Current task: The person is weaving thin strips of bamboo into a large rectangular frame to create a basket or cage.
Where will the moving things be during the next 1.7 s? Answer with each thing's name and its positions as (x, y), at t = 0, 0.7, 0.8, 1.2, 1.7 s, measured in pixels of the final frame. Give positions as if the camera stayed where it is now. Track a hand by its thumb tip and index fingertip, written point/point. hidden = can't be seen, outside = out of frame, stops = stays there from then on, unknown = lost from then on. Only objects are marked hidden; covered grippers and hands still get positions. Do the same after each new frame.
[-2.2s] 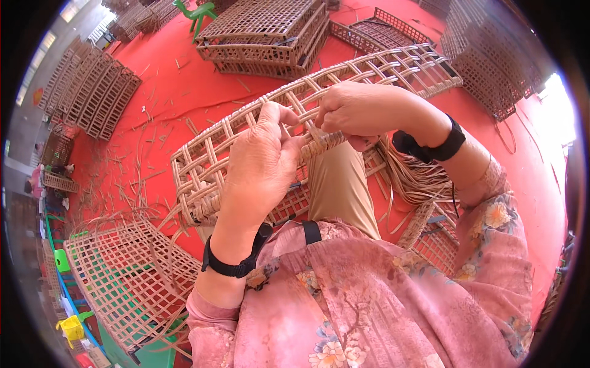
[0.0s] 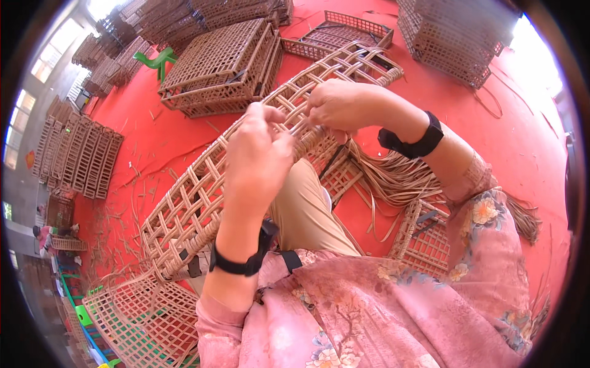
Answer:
large rectangular woven basket frame: (281, 133) (280, 129) (286, 128) (293, 122) (286, 121)
thin bamboo weaving strip: (298, 127) (319, 106) (338, 93) (337, 93) (336, 99)
left hand: (278, 131)/(271, 120) (291, 111)/(286, 103) (301, 95)/(295, 87) (316, 98)/(310, 92) (328, 98)/(321, 93)
right hand: (316, 120)/(322, 125) (338, 90)/(340, 94) (360, 64)/(361, 73) (344, 78)/(349, 91) (345, 99)/(355, 102)

